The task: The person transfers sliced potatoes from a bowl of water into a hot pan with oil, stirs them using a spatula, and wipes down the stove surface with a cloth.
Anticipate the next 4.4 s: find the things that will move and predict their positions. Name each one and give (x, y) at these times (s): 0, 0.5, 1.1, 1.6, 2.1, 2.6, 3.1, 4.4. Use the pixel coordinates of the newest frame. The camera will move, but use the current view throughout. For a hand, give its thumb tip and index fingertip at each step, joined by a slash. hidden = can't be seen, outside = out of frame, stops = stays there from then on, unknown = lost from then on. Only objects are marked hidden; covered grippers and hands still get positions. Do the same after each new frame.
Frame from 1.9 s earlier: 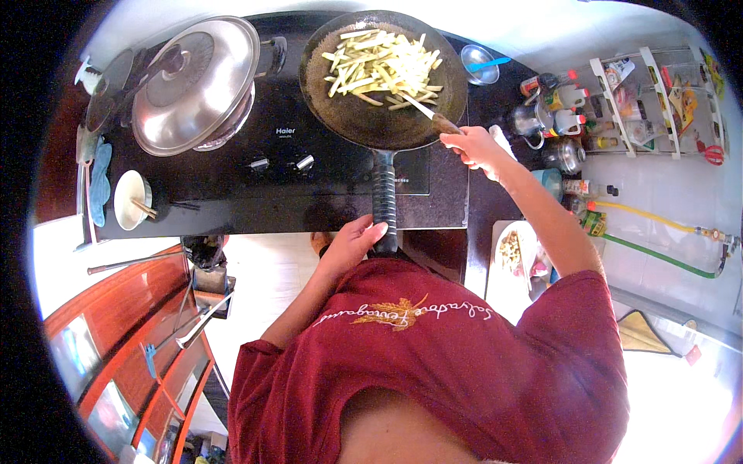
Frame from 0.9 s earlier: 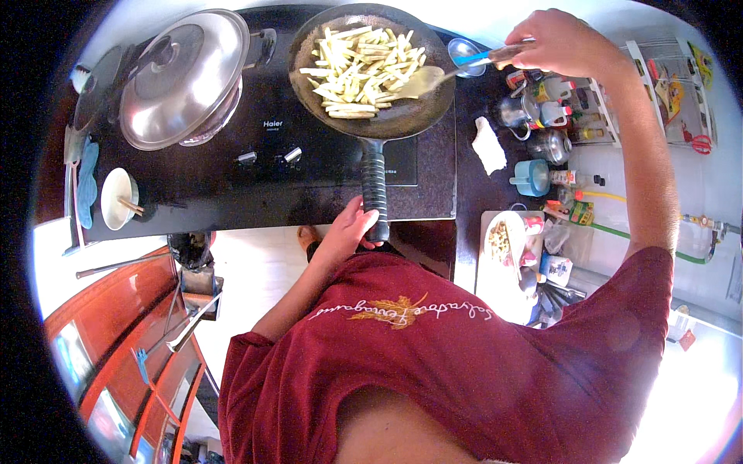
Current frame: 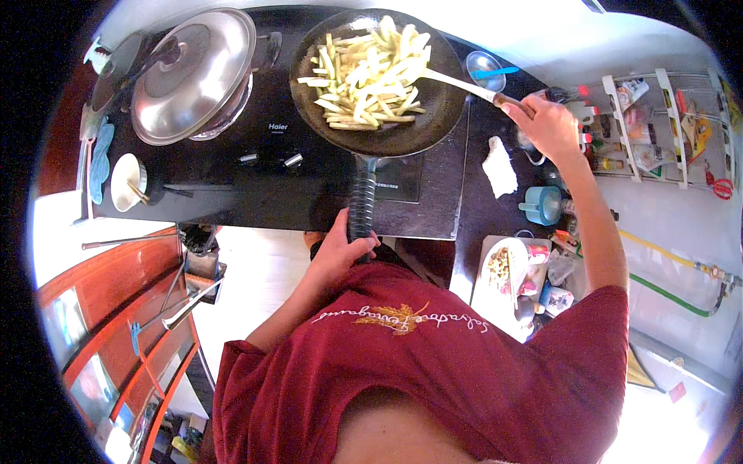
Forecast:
metal spatula with wooden handle: (467, 87) (495, 89) (431, 115) (469, 74) outside (424, 53) (464, 34) (450, 59)
pile of potato strips: (369, 75) (360, 84) (357, 72) (363, 88) (358, 84) (369, 94) (361, 95) (361, 91)
right hand: (508, 108)/(526, 115) (525, 78)/(562, 82) (465, 131)/(481, 154) (518, 99)/(547, 90) outside (455, 42)/(481, 48) (520, 31)/(554, 28) (480, 62)/(517, 65)

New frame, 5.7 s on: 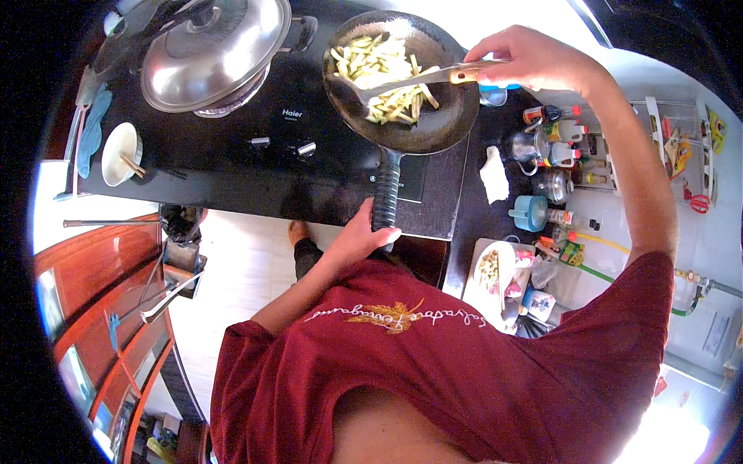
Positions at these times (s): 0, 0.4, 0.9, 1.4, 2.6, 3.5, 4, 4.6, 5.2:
metal spatula with wooden handle: (416, 80) (444, 65) (438, 91) (426, 103) (448, 149) (417, 146) (413, 152) stops
white cloth: (493, 175) (493, 175) (493, 175) (493, 175) (493, 175) (493, 175) (493, 175) (492, 169) (438, 131)
pile of potato strips: (381, 78) (403, 84) (400, 85) (402, 87) stops
left hand: (397, 232)/(385, 211) (396, 230)/(383, 209) (390, 227)/(381, 208) (391, 227)/(386, 225) (357, 232)/(361, 230) (316, 236)/(318, 237) (330, 244)/(331, 245) (357, 271)/(355, 272) (339, 277)/(340, 277)
right hand: (480, 79)/(470, 69) (484, 64)/(482, 72) (470, 108)/(458, 121) (458, 121)/(450, 135) (461, 185)/(443, 187) (427, 183)/(396, 193) (429, 196)/(401, 199) (484, 174)/(495, 168) (422, 130)/(437, 115)

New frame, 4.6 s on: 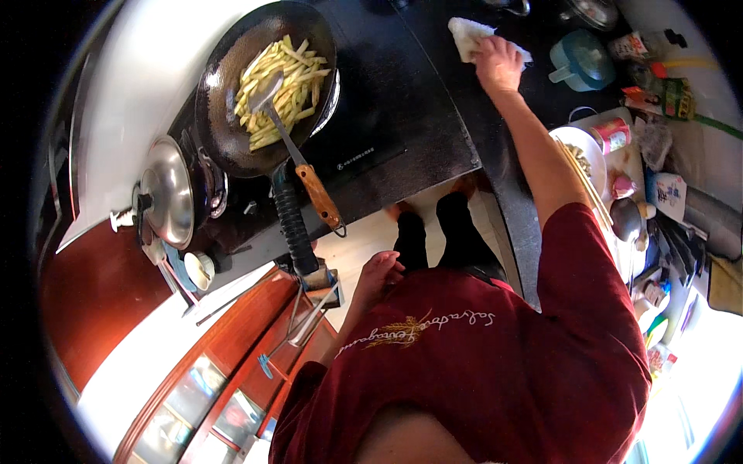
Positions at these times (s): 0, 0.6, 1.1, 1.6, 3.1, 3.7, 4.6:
white cloth: (481, 41) (367, 66) (380, 109) (392, 36) (404, 150) (401, 119) (511, 218)
left hand: (391, 256)/(397, 254) (384, 266)/(391, 263) (377, 254)/(385, 253) (373, 248)/(382, 249) (345, 248)/(352, 249) (342, 257)/(350, 257) (347, 257)/(351, 258)
right hand: (475, 54)/(480, 37) (351, 82)/(349, 56) (363, 134)/(354, 109) (363, 50)/(366, 25) (422, 166)/(417, 165) (375, 134)/(379, 110) (499, 211)/(505, 199)

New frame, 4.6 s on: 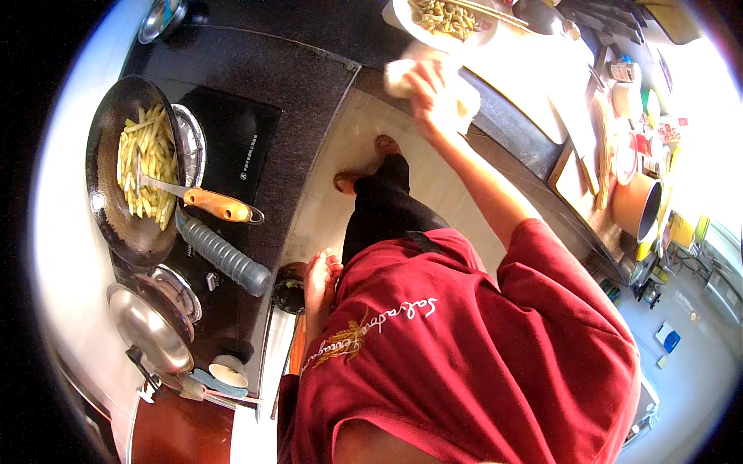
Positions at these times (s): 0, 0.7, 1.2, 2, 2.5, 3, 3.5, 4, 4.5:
white cloth: (430, 88) (503, 120) (396, 123) (305, 136) (288, 117) (251, 295) (272, 160) (264, 200) (261, 224)
left hand: (322, 253)/(328, 251) (343, 247)/(350, 243) (352, 247)/(357, 242) (385, 259)/(390, 251) (391, 276)/(394, 268) (377, 330)/(380, 322) (381, 318)/(384, 310) (378, 303)/(383, 296) (378, 305)/(383, 298)
right hand: (416, 96)/(411, 80) (504, 114)/(504, 101) (426, 130)/(414, 119) (308, 103)/(297, 97) (300, 131)/(287, 113) (272, 292)/(255, 295) (270, 156)/(260, 144) (278, 212)/(250, 217) (266, 241)/(245, 243)

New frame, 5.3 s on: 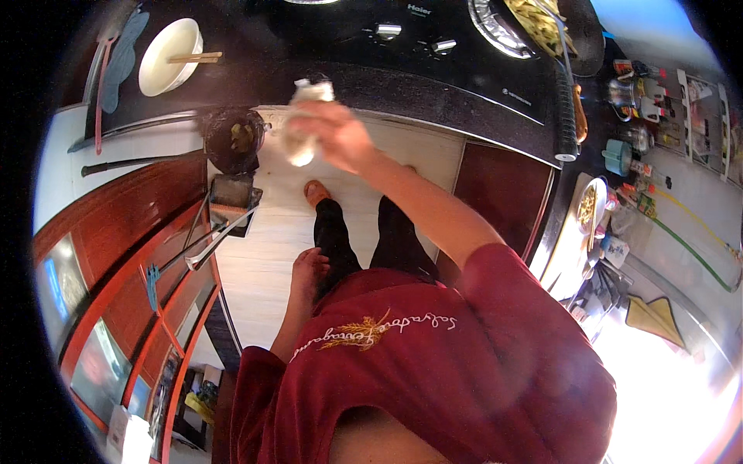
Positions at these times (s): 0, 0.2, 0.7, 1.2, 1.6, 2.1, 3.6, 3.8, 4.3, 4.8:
black wok with ribbed handle: (555, 30) (555, 30) (555, 30) (555, 30) (555, 30) (555, 30) (555, 30) (555, 30) (553, 11) (553, 6)
metal spatula with wooden handle: (571, 77) (571, 77) (571, 77) (571, 77) (571, 77) (571, 77) (571, 77) (571, 71) (661, 87) (601, 54)
white cloth: (304, 119) (507, 123) (457, 99) (280, 67) (268, 82) (224, 215) (577, 117) stops
pile of potato strips: (540, 23) (540, 23) (540, 23) (540, 23) (540, 23) (540, 23) (540, 23) (540, 23) (593, 20) outside
left hand: (315, 251)/(319, 251) (313, 253)/(317, 253) (317, 256)/(322, 255) (301, 268)/(306, 266) (289, 263)/(296, 262) (219, 231)/(222, 217) (381, 190)/(383, 196) (419, 182)/(419, 187) (545, 123)/(532, 128) (558, 133)/(544, 136)
right hand: (320, 130)/(311, 114) (513, 125)/(513, 114) (431, 103)/(446, 83) (274, 95)/(248, 85) (243, 115)/(232, 93) (222, 235)/(228, 230) (590, 123)/(570, 114) (570, 102)/(542, 99) (673, 120)/(665, 103) (609, 90)/(610, 87)

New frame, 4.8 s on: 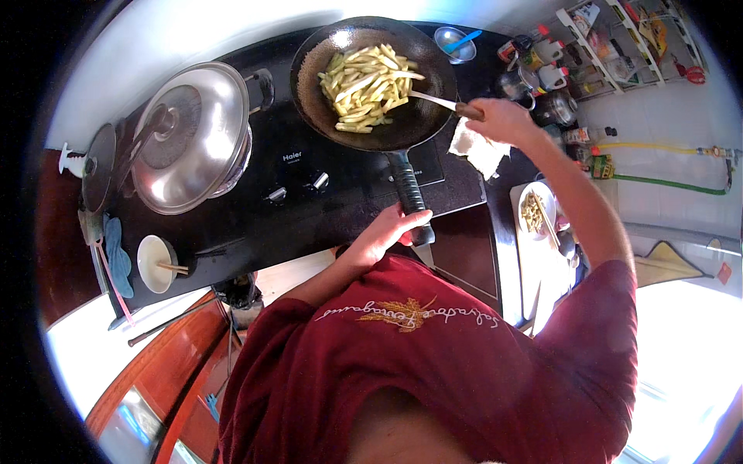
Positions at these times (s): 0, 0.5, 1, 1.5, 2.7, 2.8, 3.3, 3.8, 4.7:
metal spatula with wooden handle: (439, 101) (445, 80) (465, 118) (432, 89) (424, 89) (428, 90) (466, 67) (422, 109) (474, 86)
pile of potato strips: (368, 86) (357, 85) (354, 95) (361, 68) (353, 70) (351, 73) (359, 87) (354, 84) (359, 79)
right hand: (471, 123)/(475, 115) (489, 110)/(504, 99) (510, 118)/(522, 115) (472, 105)/(470, 115) (453, 109)/(473, 117) (462, 112)/(481, 119) (515, 86)/(535, 75) (459, 125)/(482, 131) (511, 83)/(540, 75)

